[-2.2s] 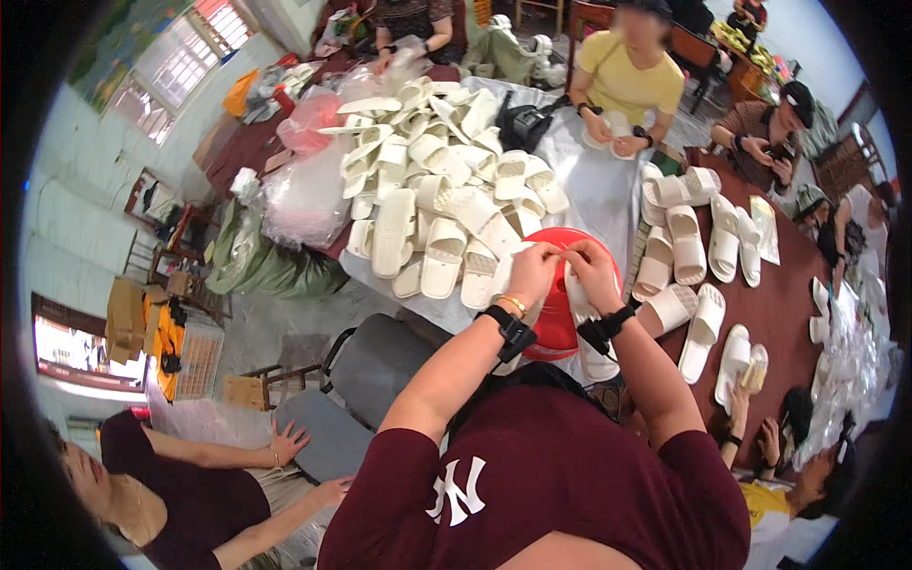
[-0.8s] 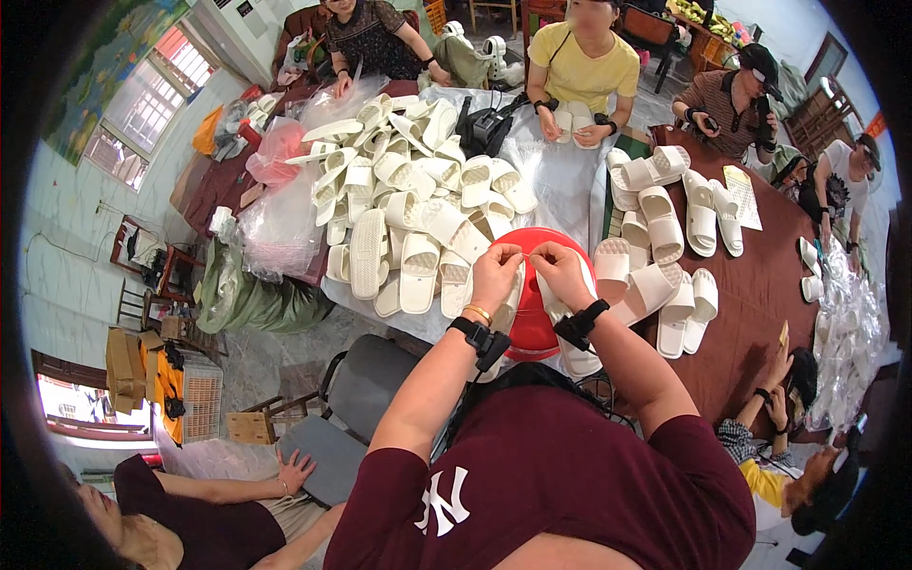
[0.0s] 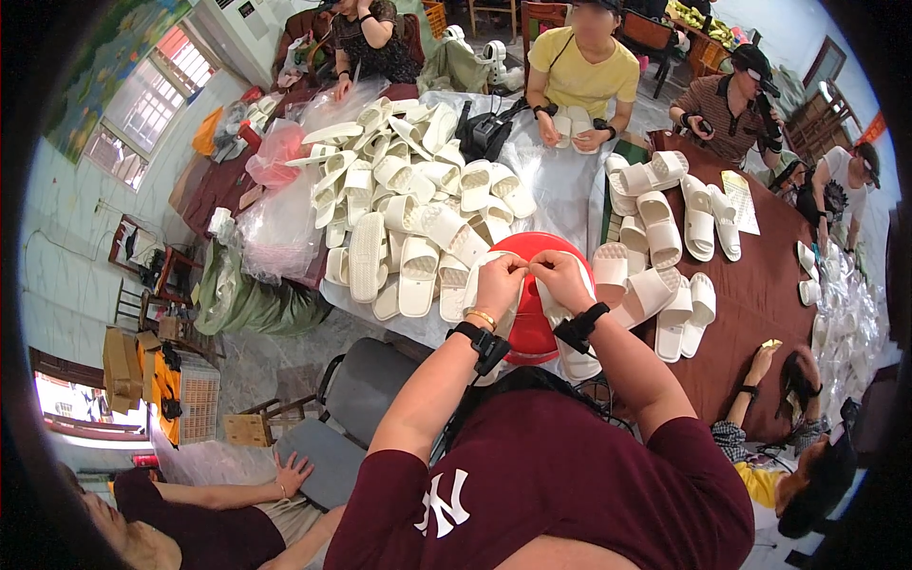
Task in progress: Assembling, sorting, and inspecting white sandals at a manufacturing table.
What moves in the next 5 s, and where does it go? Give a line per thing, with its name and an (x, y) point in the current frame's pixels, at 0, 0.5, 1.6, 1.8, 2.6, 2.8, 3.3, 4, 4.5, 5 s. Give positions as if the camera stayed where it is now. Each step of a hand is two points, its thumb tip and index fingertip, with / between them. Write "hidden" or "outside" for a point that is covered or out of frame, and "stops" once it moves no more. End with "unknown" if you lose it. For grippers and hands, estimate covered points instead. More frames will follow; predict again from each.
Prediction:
white sandal: (566, 325) (541, 302) hidden hidden hidden hidden hidden hidden hidden hidden
white sandal: (610, 278) (610, 278) (610, 278) (649, 279) (534, 277) (496, 273) (514, 288) (518, 286) (531, 277) (497, 282)
white sandal: (648, 295) (648, 295) (648, 290) (646, 303) (632, 285) (590, 288) (572, 279) (573, 282) (577, 277) (566, 285)
left hand: (525, 268)/(525, 265) (484, 219)/(484, 214) (515, 329)/(512, 299) unknown
right hand: (534, 267)/(532, 266) (590, 260)/(584, 255) (629, 308)/(633, 312) (657, 304)/(653, 308) (678, 278)/(655, 254) (649, 276)/(622, 252) (605, 274)/(598, 274) (585, 283)/(593, 282) (599, 289)/(592, 281) (596, 302)/(592, 305)

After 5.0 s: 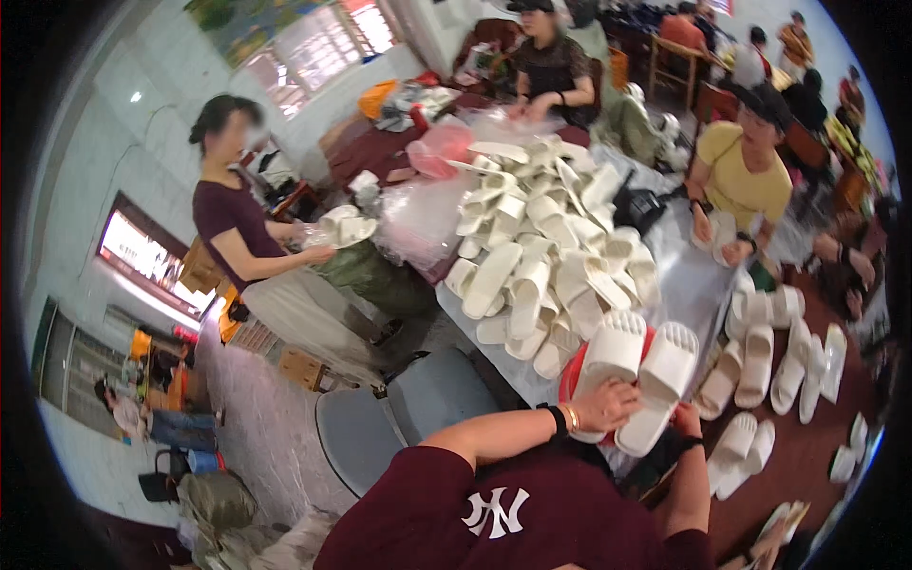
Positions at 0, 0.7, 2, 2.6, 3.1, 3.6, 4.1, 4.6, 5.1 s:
left hand: (624, 423)/(638, 405) (626, 424)/(641, 402) (624, 427)/(641, 406) (627, 426)/(644, 403) (631, 420)/(647, 398) (655, 435)/(654, 434) (611, 382)/(616, 384) (590, 331)/(589, 325) (609, 314)/(598, 318)
right hand: (672, 405)/(667, 405) (662, 372)/(660, 374) (659, 402)/(659, 404) (670, 417)/(672, 417) (672, 458)/(671, 461) (684, 422)/(673, 430) (620, 433)/(612, 442) (615, 411)/(606, 422) (612, 374)/(603, 380)

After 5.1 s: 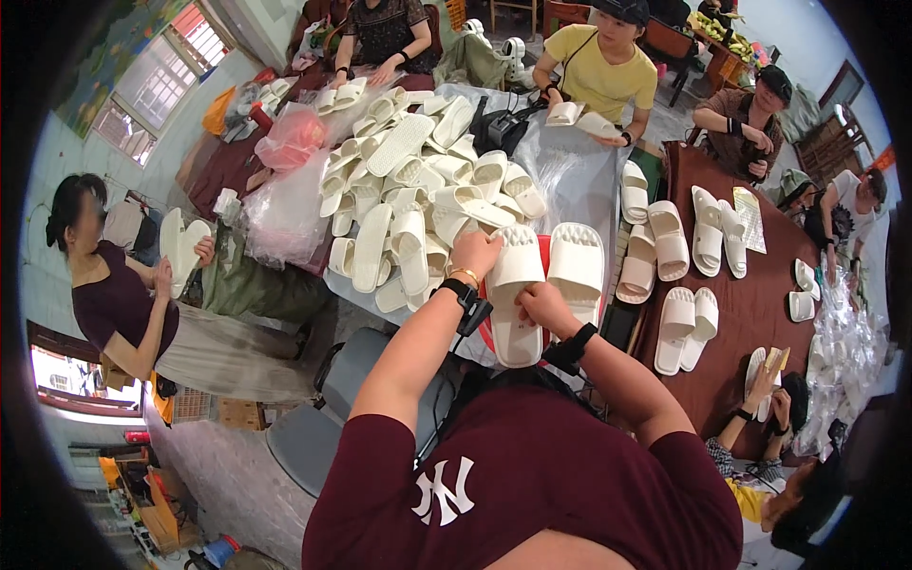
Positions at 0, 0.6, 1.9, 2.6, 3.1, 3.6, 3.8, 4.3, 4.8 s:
white sandal: (516, 294) (519, 294) (504, 315) (504, 315) (504, 315) (504, 315) (504, 315) (512, 309) (513, 307)
white sandal: (574, 278) (573, 290) (580, 289) (580, 284) (579, 282) (578, 298) (570, 300) (567, 309) (566, 311)
left hand: (499, 240)/(490, 247) (510, 219)/(506, 220) (577, 251)/(572, 250) (580, 257)/(577, 253) (578, 254)/(578, 251) (570, 235)/(568, 233) (554, 238)/(554, 238) (547, 247)/(548, 245) (548, 256)/(548, 254)
right hand: (523, 297)/(517, 306) (588, 311)/(587, 310) (586, 316)/(584, 303) (576, 319)/(574, 295) (573, 319)/(573, 296) (587, 308)/(584, 294) (588, 276)/(588, 258) (560, 251)/(558, 247) (563, 251)/(559, 249)

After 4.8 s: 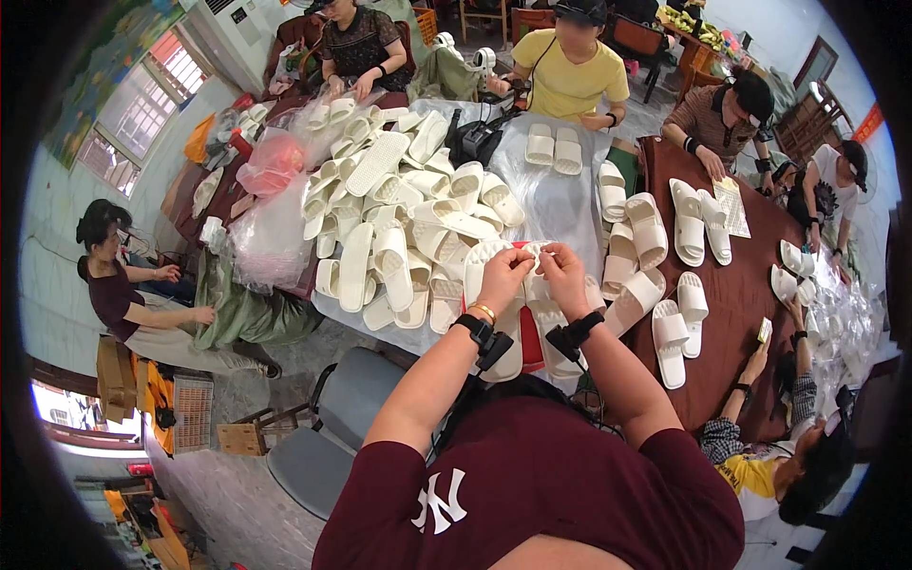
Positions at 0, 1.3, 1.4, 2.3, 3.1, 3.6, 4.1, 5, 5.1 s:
white sandal: (496, 313) (499, 305) (500, 307) (492, 303) (488, 304) (460, 294) (416, 225) stops
white sandal: (551, 313) (564, 315) (562, 314) (552, 307) (553, 302) (512, 322) hidden hidden hidden
white sandal: (670, 343) (670, 343) (670, 343) (670, 343) (670, 343) (670, 343) (670, 343) (691, 303) (689, 294)
white sandal: (691, 312) (691, 312) (691, 312) (691, 312) (691, 312) (691, 312) (691, 312) (692, 266) (692, 252)
left hand: (529, 261)/(529, 259) (550, 257)/(545, 258) (547, 259)/(541, 260) (532, 267)/(529, 264) (517, 305)/(512, 294) (489, 308)/(480, 307) (410, 225)/(397, 209) (475, 320)/(472, 309) (482, 319)/(480, 307)
right hand: (543, 255)/(539, 253) (557, 255)/(556, 259) (554, 257)/(553, 260) (537, 262)/(536, 263) (584, 259)/(582, 251) (552, 308)/(548, 305) (626, 306)/(620, 306) (699, 306)/(696, 302) (700, 303)/(694, 295)

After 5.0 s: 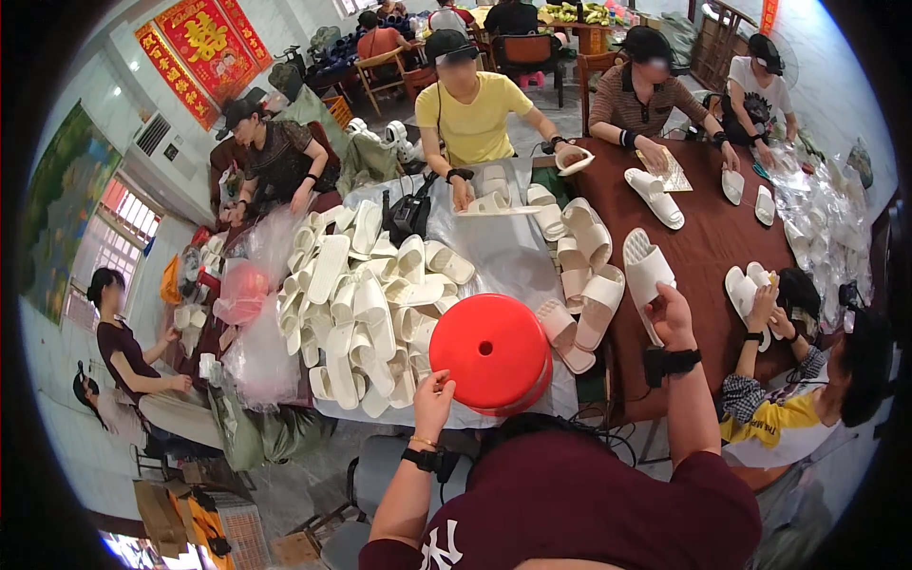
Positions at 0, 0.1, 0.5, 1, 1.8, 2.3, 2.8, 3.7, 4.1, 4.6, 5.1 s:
white sandal: (651, 285) (638, 282) (488, 348) (479, 371) (460, 359) stops
white sandal: (637, 251) (622, 242) (517, 312) (516, 308) (503, 338) stops
left hand: (451, 382)/(446, 373) (456, 380)/(452, 370) (445, 361)/(447, 348) (457, 378)/(427, 361) (490, 354)/(472, 326) (406, 351)/(400, 346) (455, 383)/(450, 388) (417, 348)/(424, 356) (355, 337)/(364, 349) (471, 365)/(469, 370) (466, 373)/(469, 378)
right hand: (659, 284)/(655, 282) (651, 285)/(642, 280) (497, 361)/(484, 356) (540, 312)/(544, 283) (568, 323)/(567, 320) (535, 323)/(535, 312) (549, 326)/(546, 313) (534, 327)/(533, 315) (535, 322)/(537, 310) (500, 372)/(495, 367) (508, 397)/(510, 401)

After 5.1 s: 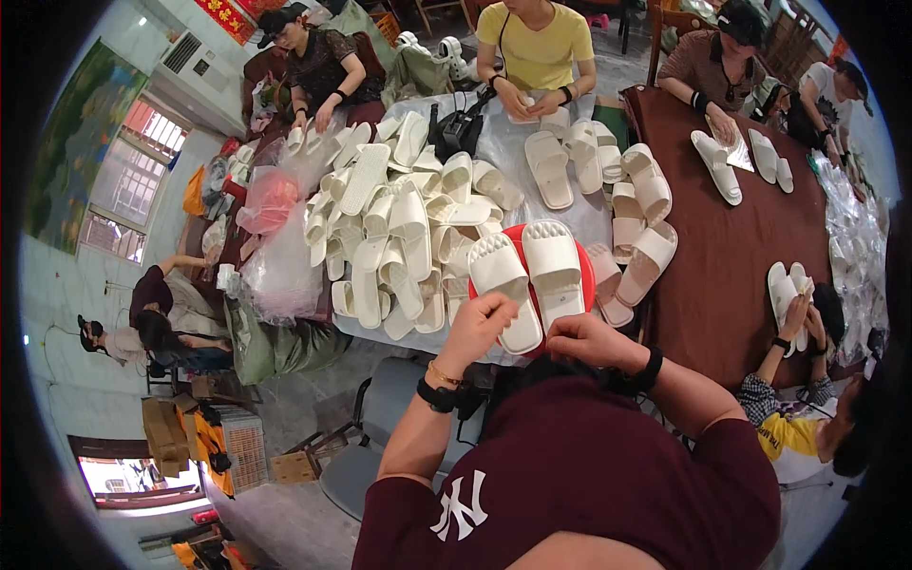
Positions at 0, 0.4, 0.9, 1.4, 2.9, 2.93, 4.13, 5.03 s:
white sandal: (503, 289) (503, 289) (505, 289) (506, 289) (510, 307) stops
left hand: (510, 307)/(512, 313) (469, 269)/(471, 272) (479, 247)/(474, 259) (486, 243)/(481, 247) (532, 239)/(528, 240) (533, 239)/(529, 240) (544, 238)/(542, 235) (516, 239)/(518, 237)
right hand: (551, 341)/(551, 345) (543, 321)/(539, 332) (510, 289)/(502, 294) (513, 291)/(506, 296) (564, 298)/(562, 298) (565, 297)/(563, 297) (569, 256)/(566, 236) (533, 242)/(531, 239)

